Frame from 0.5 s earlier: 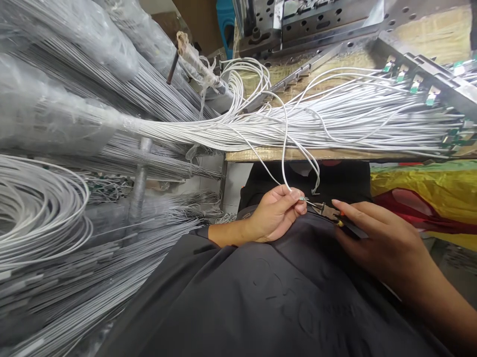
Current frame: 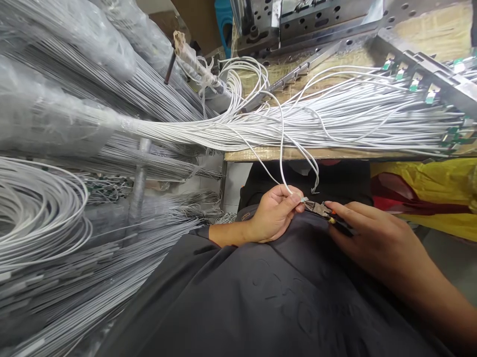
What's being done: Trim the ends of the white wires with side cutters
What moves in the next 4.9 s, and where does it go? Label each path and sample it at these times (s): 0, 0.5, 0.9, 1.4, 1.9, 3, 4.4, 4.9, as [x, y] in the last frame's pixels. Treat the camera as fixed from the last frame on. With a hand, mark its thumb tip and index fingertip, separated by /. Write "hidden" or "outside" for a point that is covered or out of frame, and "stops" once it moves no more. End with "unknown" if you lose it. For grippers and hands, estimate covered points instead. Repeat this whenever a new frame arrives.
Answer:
side cutters: [328, 214] [329, 215] [328, 216] [331, 216] [339, 215] [331, 212] [315, 217] [318, 222]
left hand: [306, 194]/[294, 201] [305, 196]/[298, 202] [306, 197]/[298, 202] [306, 195]/[300, 202] stops
right hand: [334, 219]/[326, 203] [332, 223]/[325, 206] [330, 223]/[324, 209] [334, 222]/[328, 208] [343, 217]/[334, 201] [335, 219]/[327, 203] [314, 233]/[314, 218] [321, 239]/[317, 227]

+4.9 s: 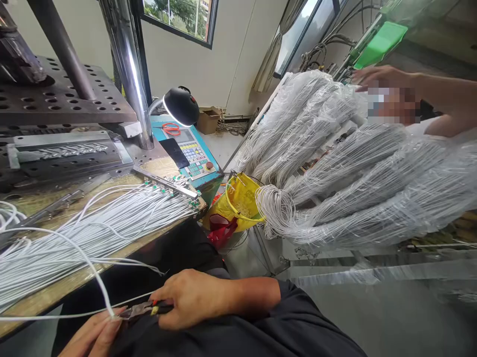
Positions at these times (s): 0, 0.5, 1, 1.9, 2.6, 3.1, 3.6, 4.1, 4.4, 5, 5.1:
side cutters: [149, 308] [149, 305] [148, 301] [160, 286] [153, 290] [149, 292] [151, 292] [149, 292] [159, 283] [138, 290] [138, 286]
white wire with connector: hidden [111, 258] [79, 262] [71, 258] [71, 259] [74, 259] [83, 256] [85, 255] [87, 254] [78, 264] [77, 265]

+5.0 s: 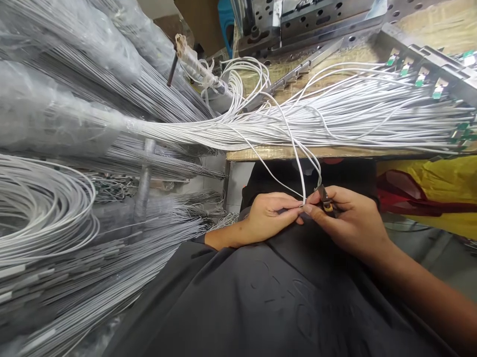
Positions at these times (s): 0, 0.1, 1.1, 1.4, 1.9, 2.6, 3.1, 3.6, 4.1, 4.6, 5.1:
side cutters: [326, 202] [330, 199] [337, 196] [342, 199] [360, 207] [383, 207] [349, 199] [352, 189] [382, 213] [385, 223] [367, 222]
white wire with connector: [294, 145] [294, 145] [298, 149] [300, 148] [297, 145] [296, 142] [282, 142] [290, 144] [313, 134] stops
white wire with connector: [262, 163] [262, 163] [262, 163] [262, 163] [262, 163] [262, 163] [264, 169] [257, 172] [262, 170] [259, 167] [260, 167]
left hand: [305, 210]/[307, 211] [308, 213]/[307, 214] [310, 214]/[307, 210] [310, 211]/[306, 205] [312, 213]/[308, 206] [307, 193]/[300, 194] [293, 197]/[290, 188] [325, 210]/[320, 209] [352, 202]/[342, 207] [337, 210]/[336, 211] [330, 219]/[339, 216]
right hand: [305, 206]/[309, 207] [303, 206]/[311, 207] [305, 208]/[314, 204] [306, 207]/[318, 205] [330, 202]/[337, 202] [366, 207]/[367, 203] [334, 205]/[334, 204] [330, 202]/[340, 197] [362, 216]/[357, 204] [376, 231]/[381, 208] [373, 227]/[369, 205]

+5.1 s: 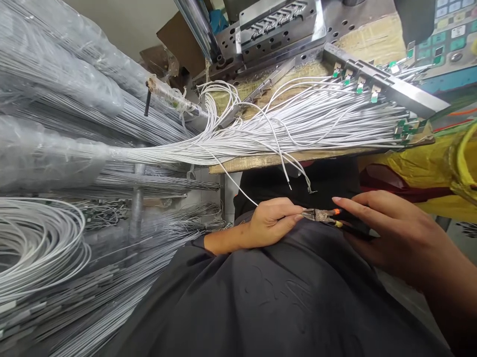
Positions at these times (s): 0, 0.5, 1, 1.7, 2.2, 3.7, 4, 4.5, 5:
left hand: [301, 219]/[310, 215] [300, 218]/[310, 213] [294, 220]/[312, 212] [295, 221]/[309, 216] [294, 220]/[306, 218] [291, 218]/[301, 215] [293, 220]/[301, 218] [293, 220]/[300, 216] [291, 219]/[299, 215]
right hand: [343, 222]/[332, 202] [344, 221]/[336, 202] [341, 224]/[331, 203] [337, 226]/[332, 211] [342, 226]/[336, 205] [333, 237]/[318, 221] [342, 234]/[324, 210] [339, 226]/[336, 209] [337, 224]/[332, 208]

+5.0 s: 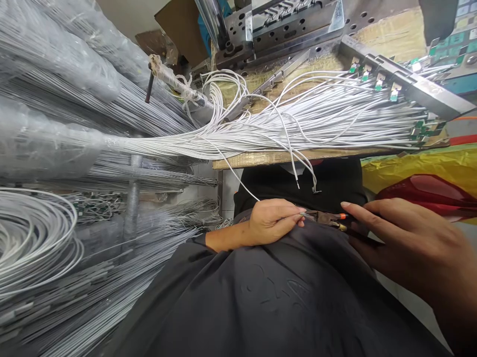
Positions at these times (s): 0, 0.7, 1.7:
side cutters: [338, 221] [339, 219] [332, 214]
left hand: [301, 219]/[310, 215] [299, 217]/[309, 211] [296, 211]/[302, 212]

